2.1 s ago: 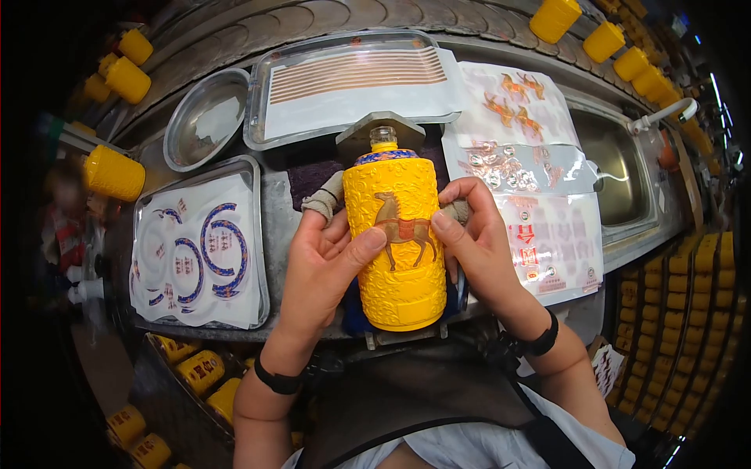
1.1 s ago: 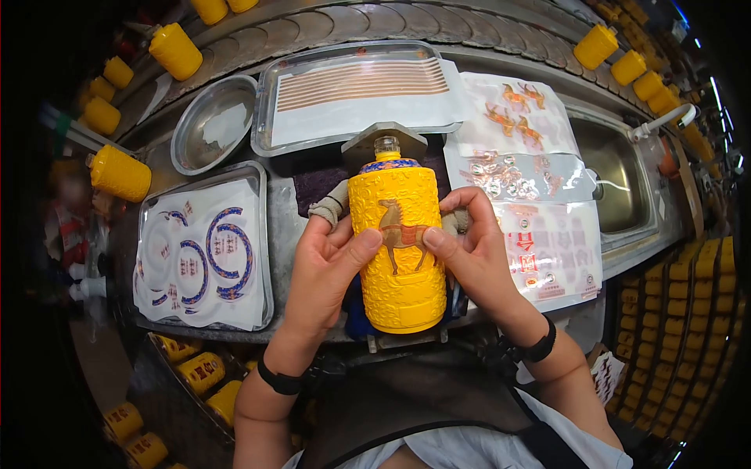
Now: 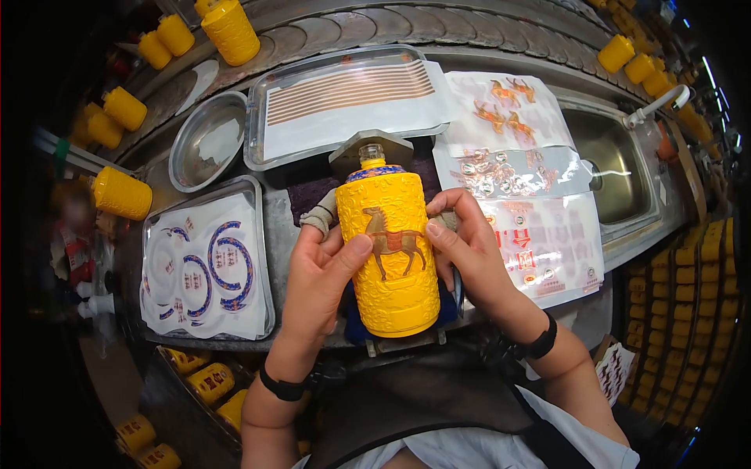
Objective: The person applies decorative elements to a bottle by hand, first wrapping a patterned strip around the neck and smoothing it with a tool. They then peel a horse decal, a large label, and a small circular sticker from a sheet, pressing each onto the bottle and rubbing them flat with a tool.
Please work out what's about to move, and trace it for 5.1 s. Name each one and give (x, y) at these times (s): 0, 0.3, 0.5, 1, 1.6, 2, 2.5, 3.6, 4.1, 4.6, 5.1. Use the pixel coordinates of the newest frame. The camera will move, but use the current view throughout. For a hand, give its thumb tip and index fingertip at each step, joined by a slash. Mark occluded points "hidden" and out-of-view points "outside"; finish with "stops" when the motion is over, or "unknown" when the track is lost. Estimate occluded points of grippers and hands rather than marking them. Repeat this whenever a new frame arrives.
blue plastic scraper: hidden hidden hidden hidden hidden (476, 239) (377, 209) (361, 267) (394, 266) (454, 226) (453, 235)
left hand: (367, 239)/(348, 197) (371, 239)/(349, 195) (372, 238)/(350, 194) (371, 238)/(351, 195) (370, 239)/(350, 195) (376, 257)/(347, 200) (376, 261)/(344, 202) (339, 244)/(346, 210) (345, 243)/(352, 208) (377, 247)/(358, 208) (379, 245)/(359, 208)
right hand: (427, 229)/(432, 212) (428, 226)/(431, 213) (421, 231)/(430, 212) (418, 234)/(431, 210) (425, 230)/(429, 218) (469, 230)/(481, 192) (382, 220)/(366, 194) (377, 258)/(353, 247) (393, 275)/(375, 256) (441, 219)/(457, 210) (450, 223)/(466, 213)

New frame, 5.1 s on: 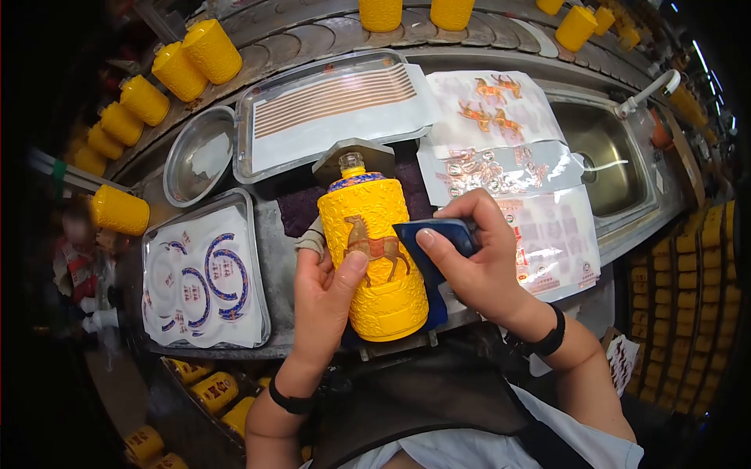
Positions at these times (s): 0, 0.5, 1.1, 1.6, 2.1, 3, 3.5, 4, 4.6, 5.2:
yellow embossed bottle with horse decal: (372, 252) (372, 253) (373, 254) (369, 256) (371, 254) (378, 252) (373, 253) (378, 252) (367, 267) (367, 267)
blue plastic scraper: (434, 239) (420, 296) (427, 304) (440, 230) (458, 250) hidden hidden hidden (426, 377) (443, 385)
left hand: (360, 253)/(342, 216) (358, 250)/(341, 217) (348, 251)/(340, 215) (364, 299)/(363, 248) (351, 285)/(309, 221) (167, 276)/(158, 260) (152, 276)/(137, 264) (145, 269)/(135, 251) (363, 372)/(364, 337) (388, 373)/(353, 305)
right hand: (430, 227)/(447, 216) (449, 311)/(441, 308) (429, 310)/(428, 300) (426, 227)/(441, 212) (454, 229)/(458, 212) (430, 303)/(427, 261) (420, 306)/(420, 270) (426, 297)/(424, 260) (384, 366)/(378, 349) (411, 353)/(414, 348)

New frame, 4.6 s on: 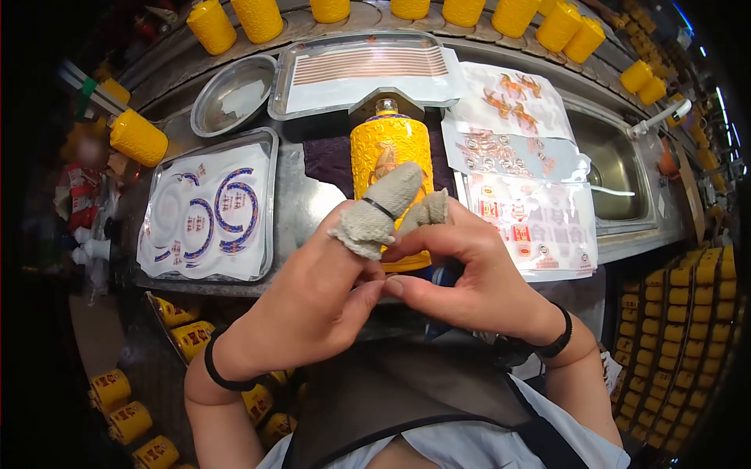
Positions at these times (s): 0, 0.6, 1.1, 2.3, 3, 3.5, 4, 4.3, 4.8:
blue plastic scraper: (441, 293) (454, 312) (460, 300) (443, 265) stops
small calligraphy decal: hidden (412, 270) (413, 251) (401, 228) stops
left hand: (375, 286)/(387, 239) (400, 292)/(377, 215) (389, 254)/(396, 185) (393, 230)/(354, 177) (391, 225)/(354, 175) unknown
right hand: (400, 278)/(398, 255) (426, 272)/(429, 270) (433, 262)/(435, 259) (416, 231)/(433, 211) (411, 232)/(433, 212) (410, 231)/(432, 210) (409, 231)/(433, 211) (419, 225)/(432, 210) (412, 230)/(431, 210)

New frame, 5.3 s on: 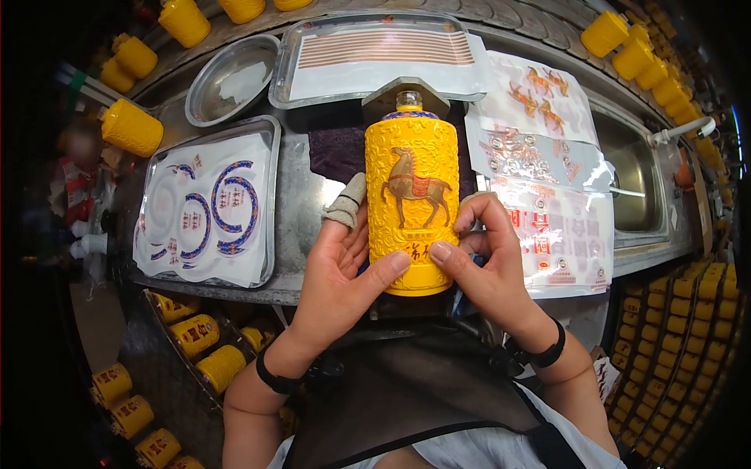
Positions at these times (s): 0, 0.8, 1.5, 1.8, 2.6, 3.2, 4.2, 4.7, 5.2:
blue plastic scraper: (462, 295) (454, 262) (476, 269) (427, 271) (443, 273) (495, 286) (448, 257) (492, 262) (550, 253)
right hand: (433, 251)/(455, 229) (452, 261)/(467, 234) (462, 277)/(463, 259) (445, 305)/(420, 299) (459, 309)/(444, 302) (479, 289)/(483, 279) (443, 259)/(455, 236) (491, 249)/(504, 227) (532, 193)/(529, 212)

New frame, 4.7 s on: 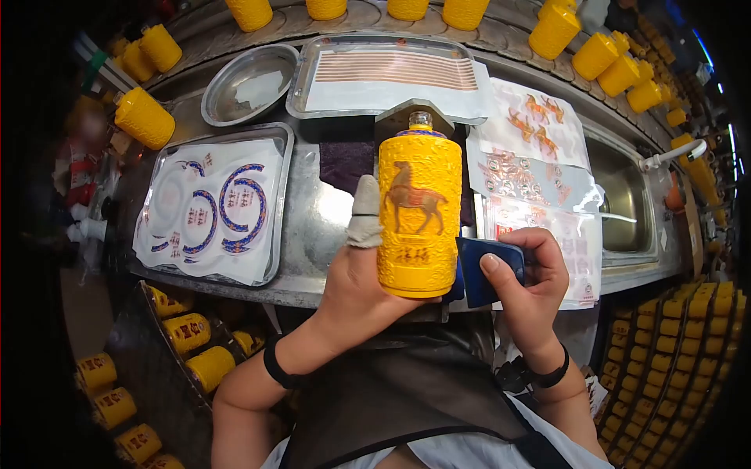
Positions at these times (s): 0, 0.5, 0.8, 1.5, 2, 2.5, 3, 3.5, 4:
blue plastic scraper: (488, 267) (540, 262) (523, 173) (485, 128) (473, 124) (544, 184) (567, 321) (506, 361) (505, 331)
thin brown decal strip: hidden hidden hidden (372, 59) (367, 60) (426, 145) (516, 331) (463, 339) (443, 302)
left hand: (433, 288)/(374, 190) (410, 317)/(359, 202) (390, 286)/(332, 182) (336, 211)/(294, 138) (332, 209)/(294, 145) (482, 75)/(472, 73) (414, 313)/(450, 249) (429, 335)/(442, 297) (386, 292)/(372, 237)
right hand: (488, 256)/(499, 237) (525, 209)/(522, 225) (495, 119)/(490, 118) (470, 92)/(463, 83) (457, 91)/(460, 89) (501, 125)/(506, 122) (547, 285)/(543, 280) (465, 334)/(460, 325) (474, 290)/(476, 292)

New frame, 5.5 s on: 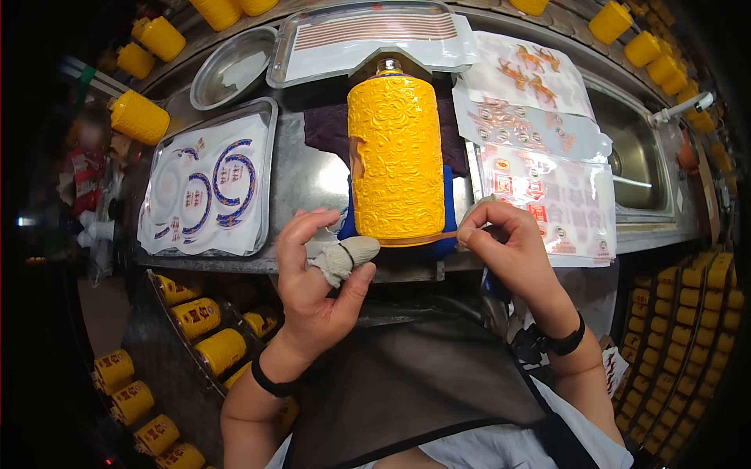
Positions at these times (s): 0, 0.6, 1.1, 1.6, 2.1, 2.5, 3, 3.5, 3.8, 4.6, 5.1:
blue plastic scraper: (494, 283) (481, 281) (499, 281) (485, 277) (486, 278) (481, 280) (477, 280) (479, 278) (466, 284) (474, 282) (455, 266)
small calligraphy decal: hidden hidden hidden hidden hidden hidden hidden hidden (403, 198) (401, 199) (365, 202)
thin brown decal strip: (415, 240) (421, 239) (426, 238) (426, 238) (434, 234) (416, 239) (420, 240) (418, 241) (416, 241) (434, 238) (405, 242)
left hand: (371, 270)/(364, 247) (428, 255)/(426, 248) (376, 251)/(372, 240) (400, 253)/(387, 241) (406, 253)/(403, 246) (393, 250)/(375, 225) (395, 247)/(383, 232) (419, 250)/(410, 250) (396, 245)/(383, 230) (405, 244)/(402, 234) (374, 247)/(356, 224)
right hand: (462, 234)/(464, 239) (454, 235)/(458, 236) (466, 239)/(471, 238) (454, 240)/(462, 238) (454, 237)/(462, 240) (449, 242)/(460, 241) (448, 240)/(458, 240) (448, 237)/(457, 238) (438, 245)/(448, 246) (445, 240)/(457, 243) (415, 254)/(444, 229)

